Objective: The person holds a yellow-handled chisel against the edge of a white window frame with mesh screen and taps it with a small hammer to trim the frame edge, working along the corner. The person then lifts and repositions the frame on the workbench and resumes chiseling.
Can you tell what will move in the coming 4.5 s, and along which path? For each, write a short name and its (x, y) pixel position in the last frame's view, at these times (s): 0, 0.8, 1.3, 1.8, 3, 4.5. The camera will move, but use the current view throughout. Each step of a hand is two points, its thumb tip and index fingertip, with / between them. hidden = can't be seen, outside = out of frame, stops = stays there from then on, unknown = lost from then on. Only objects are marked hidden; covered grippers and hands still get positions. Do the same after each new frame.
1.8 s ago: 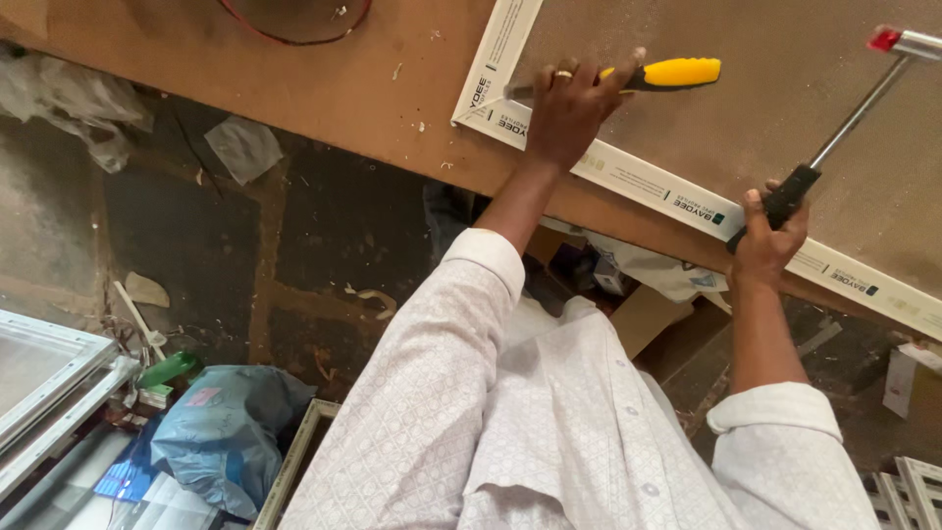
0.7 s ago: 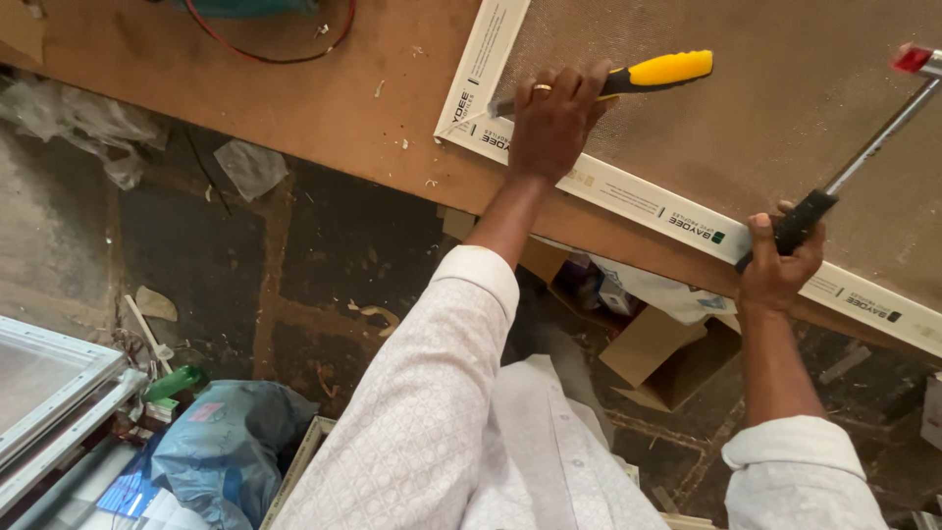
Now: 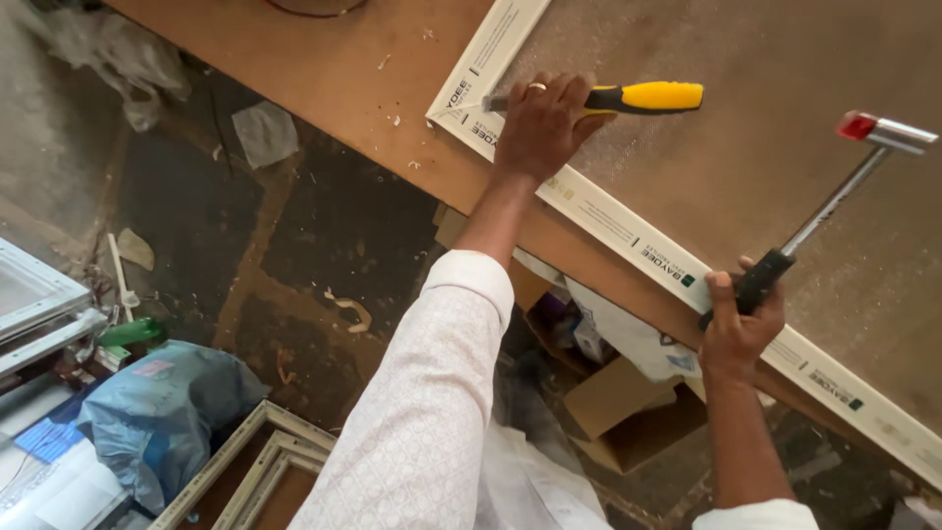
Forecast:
yellow-handled chisel: (595, 99) (582, 96) (583, 94) (587, 94) (580, 92) (576, 91)
small red-tipped hammer with black grip: (801, 237) (692, 207) (712, 212) (731, 212) (720, 204) (684, 202)
left hand: (610, 118)/(587, 80) (595, 113)/(575, 83) (596, 110)/(573, 79) (596, 111)/(576, 79) (579, 110)/(586, 72) (572, 107)/(578, 70)
right hand: (718, 274)/(744, 264) (672, 256)/(661, 248) (687, 258)/(679, 255) (700, 255)/(693, 248) (691, 245)/(687, 238) (662, 242)/(656, 232)

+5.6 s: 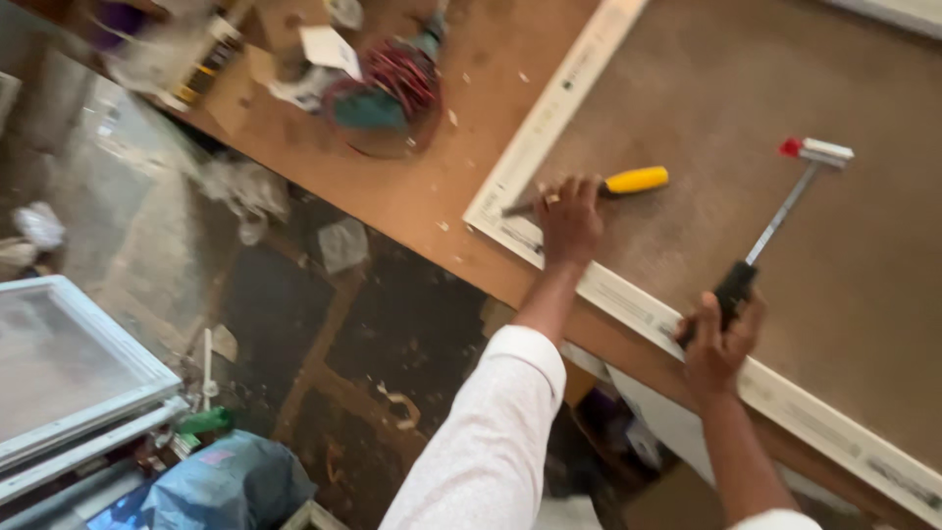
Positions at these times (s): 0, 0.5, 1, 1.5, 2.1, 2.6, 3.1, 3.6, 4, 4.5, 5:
small red-tipped hammer with black grip: (757, 250) (772, 252) (751, 279) (752, 280) (759, 280) (750, 288) (712, 298) (724, 294) (714, 296) (691, 295) (707, 293)
left hand: (607, 200)/(603, 171) (615, 209)/(610, 178) (619, 201)/(626, 181) (620, 204)/(629, 181) (619, 205)/(626, 182) (610, 203)/(625, 182) (632, 218)/(617, 187) (617, 215)/(616, 186) stops
right hand: (707, 295)/(734, 280) (716, 300)/(741, 283) (715, 323)/(721, 315) (715, 324)/(722, 317) (720, 321)/(722, 321) (712, 328)/(716, 329) (691, 336)/(688, 333) (699, 337)/(698, 324) (687, 338)/(691, 324) (670, 335)/(670, 328) (685, 334)/(683, 332)

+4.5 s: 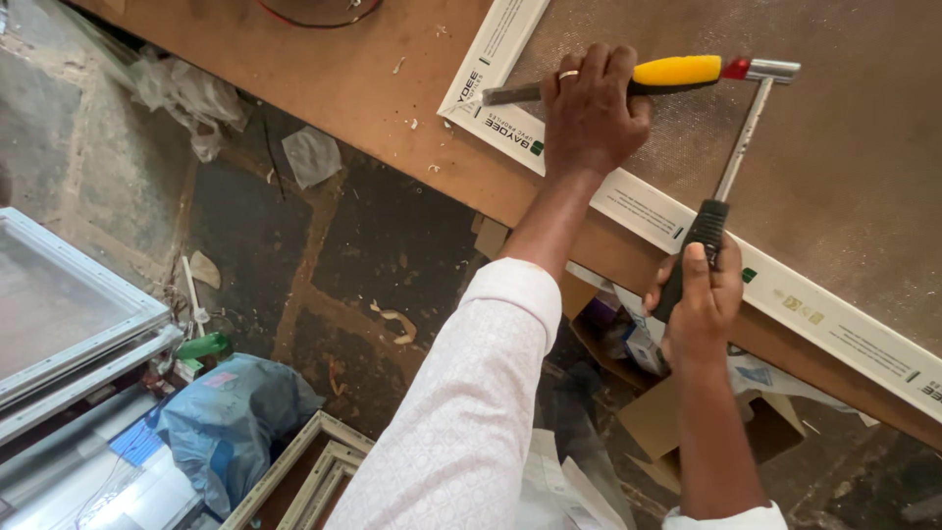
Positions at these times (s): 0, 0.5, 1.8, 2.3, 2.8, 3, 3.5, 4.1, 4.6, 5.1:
small red-tipped hammer with black grip: (721, 196) (742, 192) (727, 187) (747, 190) (730, 186) (722, 190) (742, 194) (747, 186) (726, 188) (745, 192)
right hand: (693, 245)/(691, 236) (711, 244)/(707, 240) (701, 243)/(698, 227) (714, 244)/(711, 236) (704, 241)/(696, 234) (696, 243)/(689, 238) (713, 243)/(705, 243) (715, 240)/(708, 234) (703, 241)/(695, 237) (717, 241)/(709, 243)

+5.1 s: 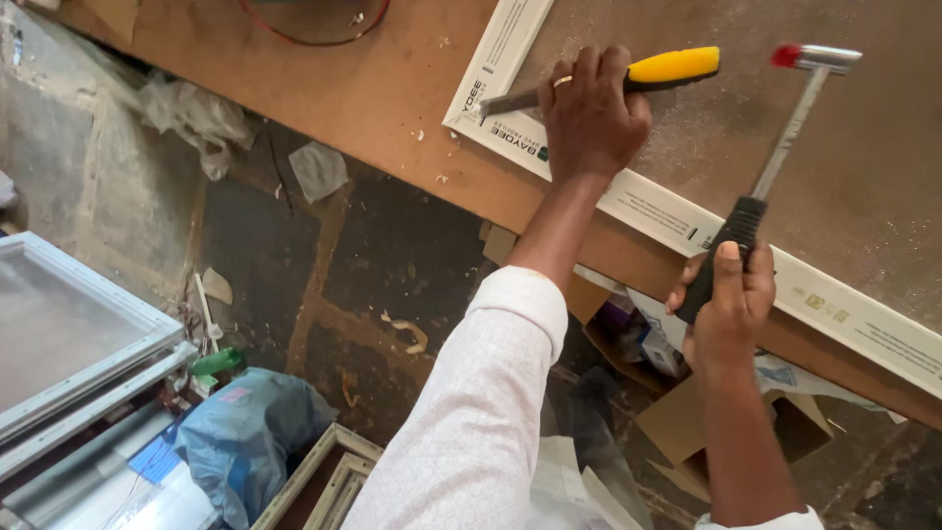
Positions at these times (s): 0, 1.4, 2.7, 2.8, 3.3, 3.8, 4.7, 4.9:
yellow-handled chisel: (602, 82) (591, 87) (589, 99) (589, 98) stops
small red-tipped hammer with black grip: (760, 190) (746, 189) (886, 122) (888, 123) (887, 123) (888, 119) (874, 136) (818, 176)
left hand: (625, 99)/(621, 63) (618, 99)/(614, 66) (604, 102)/(618, 66) (609, 99)/(620, 64) (613, 98)/(617, 71) (611, 99)/(617, 72) stops
right hand: (733, 240)/(724, 242) (724, 249)/(725, 230) (779, 188)/(834, 169) (782, 187)/(841, 166) (780, 189)/(838, 170) (778, 189)/(832, 174) (779, 215)/(837, 173) (747, 247)/(796, 204)

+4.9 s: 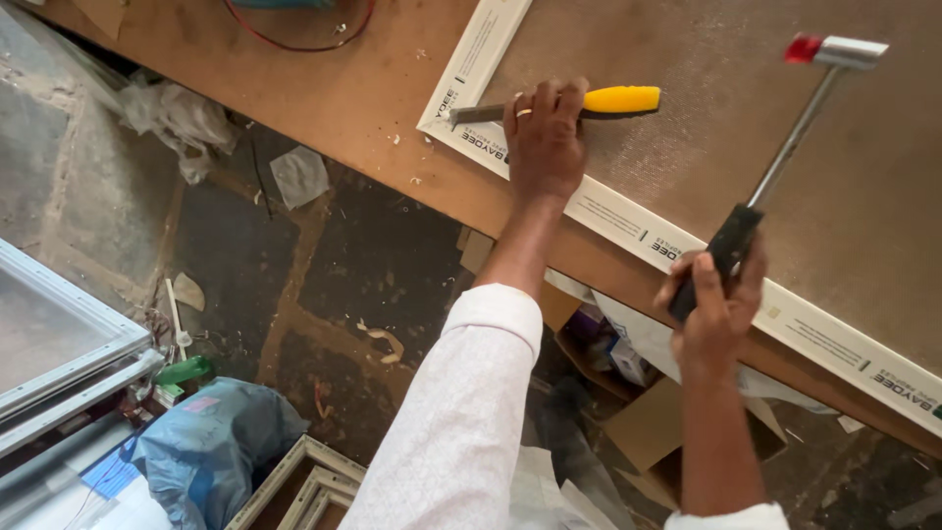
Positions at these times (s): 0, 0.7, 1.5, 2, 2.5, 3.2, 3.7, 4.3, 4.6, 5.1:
small red-tipped hammer with black grip: (761, 190) (716, 221) (706, 221) (692, 222) (679, 217) (671, 216) (673, 218) (667, 211) (673, 207) (691, 212)
left hand: (573, 111)/(582, 84) (579, 116)/(580, 79) (576, 118)/(573, 84) (573, 118)/(570, 86) stops
right hand: (700, 255)/(743, 216) (676, 269)/(700, 237) (666, 273)/(688, 240) (652, 271)/(678, 237) (656, 269)/(684, 235) (650, 268)/(671, 233) (651, 268)/(668, 232) (648, 266)/(663, 230) (647, 261)/(667, 224) (654, 264)/(675, 229)

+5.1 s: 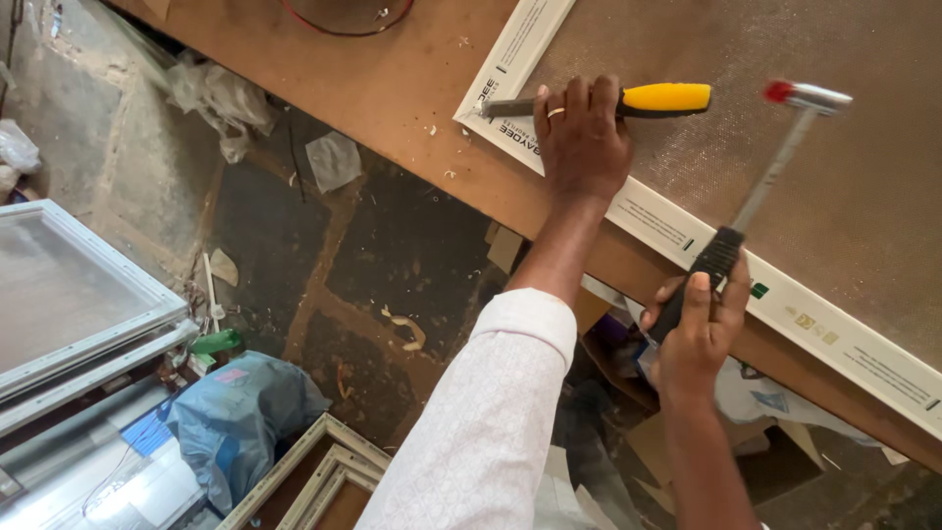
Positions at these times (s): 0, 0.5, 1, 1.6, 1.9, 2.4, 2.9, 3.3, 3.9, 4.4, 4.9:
yellow-handled chisel: (598, 103) (594, 103) (592, 103) (588, 104) (589, 104) (586, 104) (583, 105) (581, 105) stops
small red-tipped hammer with black grip: (740, 221) (732, 223) (708, 218) (711, 217) (736, 224) (726, 219) (714, 217) (693, 217) (694, 215) (684, 219) (745, 215)
left hand: (616, 113)/(612, 84) (612, 113)/(607, 87) (611, 117)/(606, 86) (603, 115)/(604, 89) (605, 118)/(603, 90) (600, 119)/(600, 88) (600, 119)/(596, 85) (595, 118)/(595, 89) (593, 120)/(591, 89) stops
right hand: (694, 273)/(720, 238) (694, 272)/(719, 238) (690, 269)/(713, 234) (685, 268)/(706, 231) (693, 274)/(717, 238) (691, 271)/(713, 236) (682, 271)/(703, 235) (682, 271)/(703, 234) (672, 273)/(693, 235) (673, 272)/(696, 235) (691, 268)/(719, 231)

